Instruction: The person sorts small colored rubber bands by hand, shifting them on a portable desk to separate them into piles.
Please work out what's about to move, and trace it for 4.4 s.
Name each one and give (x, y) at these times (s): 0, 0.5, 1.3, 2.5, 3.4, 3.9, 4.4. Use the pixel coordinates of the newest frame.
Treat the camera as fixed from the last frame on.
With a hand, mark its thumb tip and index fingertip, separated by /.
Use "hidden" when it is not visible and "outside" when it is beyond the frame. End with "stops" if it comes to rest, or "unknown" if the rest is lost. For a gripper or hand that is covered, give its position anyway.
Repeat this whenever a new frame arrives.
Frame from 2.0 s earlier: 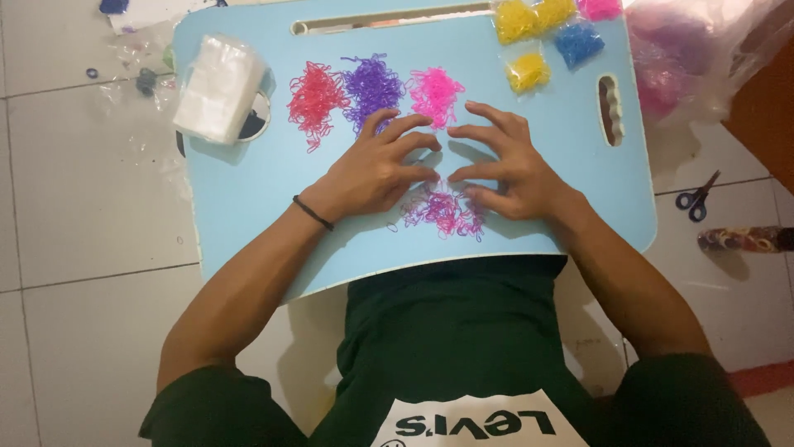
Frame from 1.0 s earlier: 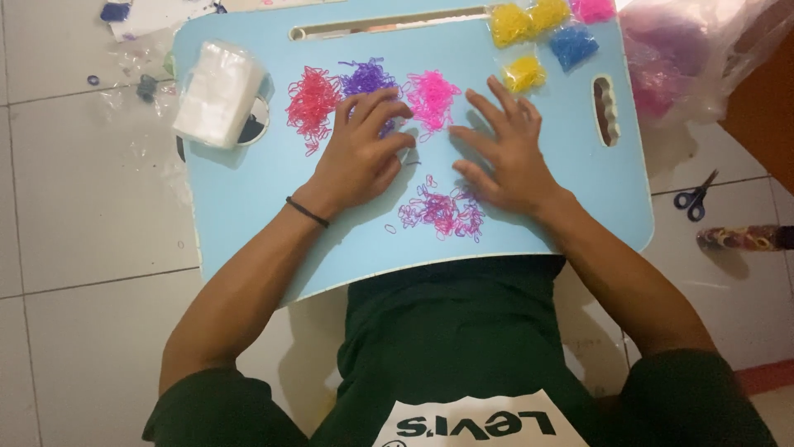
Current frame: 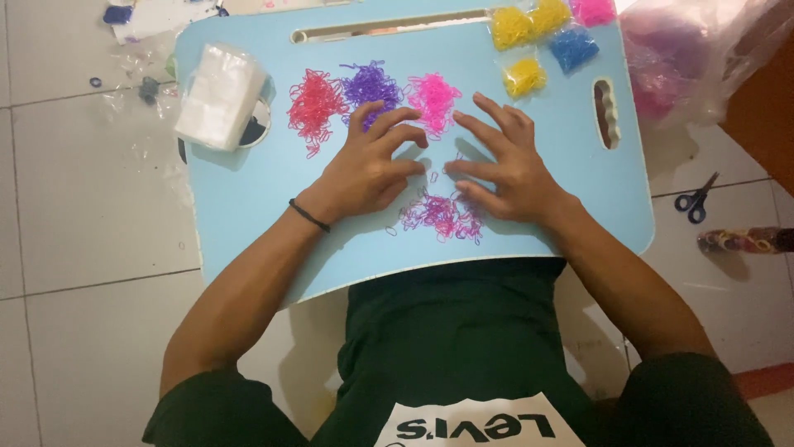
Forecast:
left hand: (402, 168)/(421, 171) (407, 166)/(420, 170) (404, 174)/(422, 181) (397, 151)/(400, 149) (398, 147)/(393, 144) (400, 169)/(422, 167) (413, 189)/(436, 186)
right hand: (455, 182)/(442, 171) (467, 163)/(459, 159) (453, 201)/(435, 187) (454, 196)/(441, 176) (455, 186)/(444, 169) (457, 184)/(443, 170) (460, 193)/(453, 198)

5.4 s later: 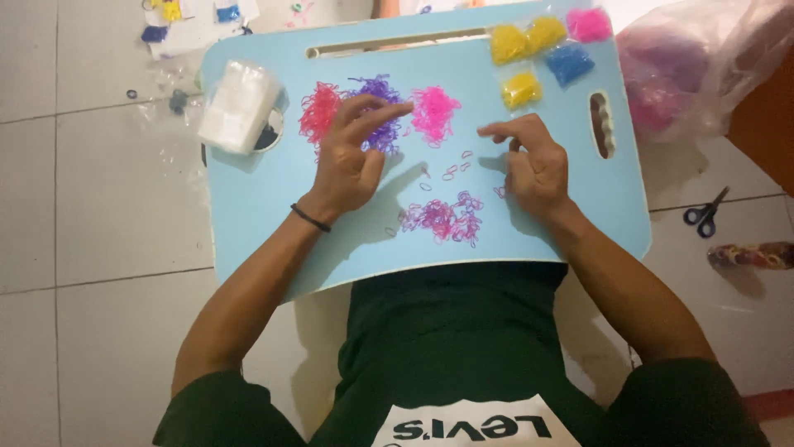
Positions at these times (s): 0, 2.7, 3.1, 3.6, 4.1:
left hand: (372, 139)/(408, 128) outside (183, 371)/(183, 369) (257, 242)/(254, 227) (384, 136)/(390, 133)
right hand: (520, 152)/(482, 129) (486, 81)/(489, 89) (470, 108)/(473, 114) (463, 111)/(466, 111) (449, 165)/(421, 160)

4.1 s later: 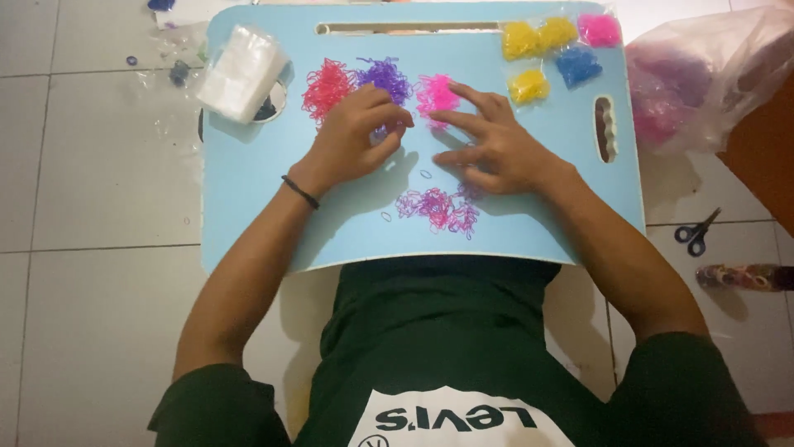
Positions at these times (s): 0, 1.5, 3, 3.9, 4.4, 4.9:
left hand: (399, 128)/(406, 126) (407, 174)/(402, 169) (410, 166)/(407, 164) (410, 180)/(404, 172) (405, 182)/(414, 183) (398, 179)/(400, 173)
right hand: (460, 166)/(432, 158) (432, 197)/(422, 191) (441, 191)/(430, 183) (441, 196)/(427, 190) (444, 191)/(432, 186) (437, 198)/(419, 194)

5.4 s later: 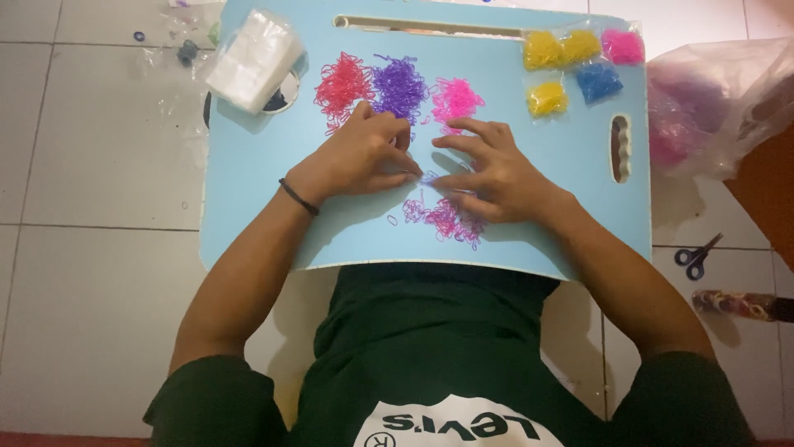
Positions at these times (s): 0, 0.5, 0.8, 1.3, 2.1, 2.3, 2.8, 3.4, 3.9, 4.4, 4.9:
left hand: (407, 175)/(412, 172) (419, 168)/(417, 164) (414, 189)/(416, 185) (420, 195)/(417, 186) (450, 181)/(447, 162) (448, 176)/(451, 166) (448, 175)/(457, 149) (428, 139)/(434, 136) (426, 147)/(428, 144) stops
right hand: (448, 193)/(431, 186) (446, 169)/(447, 164) (447, 190)/(437, 185) (451, 187)/(439, 179) (451, 188)/(453, 178) (457, 181)/(459, 176) (458, 180)/(457, 174) (516, 129)/(516, 125) (522, 211)/(512, 184) (504, 188)/(489, 156) (512, 215)/(487, 182)

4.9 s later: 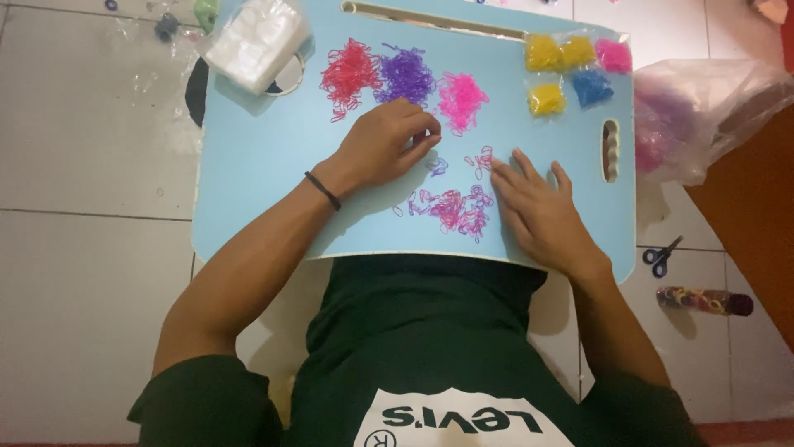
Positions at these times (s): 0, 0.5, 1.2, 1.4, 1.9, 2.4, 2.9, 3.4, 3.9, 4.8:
small bunch of red rubber bands: (481, 160) (491, 152) (497, 148) (497, 151) (497, 151) (497, 151) (497, 151) (496, 157) stops
right hand: (508, 208)/(486, 176) (521, 183)/(484, 161) (474, 190)/(468, 187) (477, 188)/(472, 184) (477, 157)/(466, 154) (482, 196)/(478, 185) (489, 203)/(475, 197) (495, 198)/(466, 188) (523, 198)/(497, 194) (493, 196)/(489, 196)

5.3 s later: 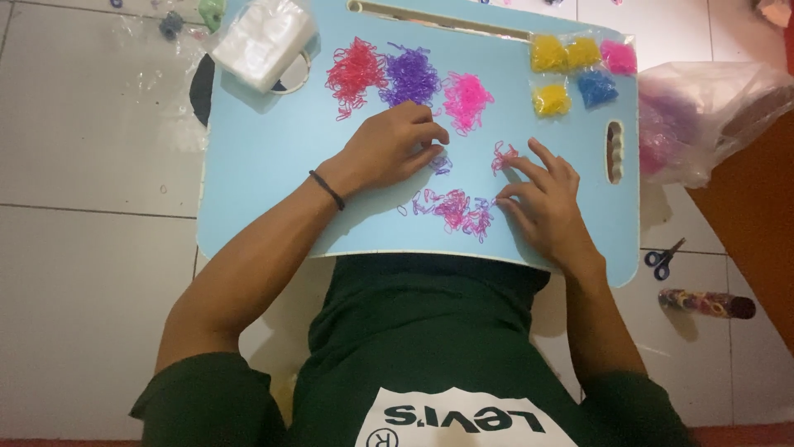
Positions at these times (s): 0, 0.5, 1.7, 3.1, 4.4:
left hand: (436, 145)/(440, 142) (472, 188)/(464, 180) (439, 179)/(437, 178) (452, 161)/(460, 141) (481, 104)/(490, 95)
right hand: (497, 201)/(497, 200) (474, 186)/(477, 186) (474, 188)/(467, 184) (468, 159)/(468, 156) (535, 144)/(533, 125)

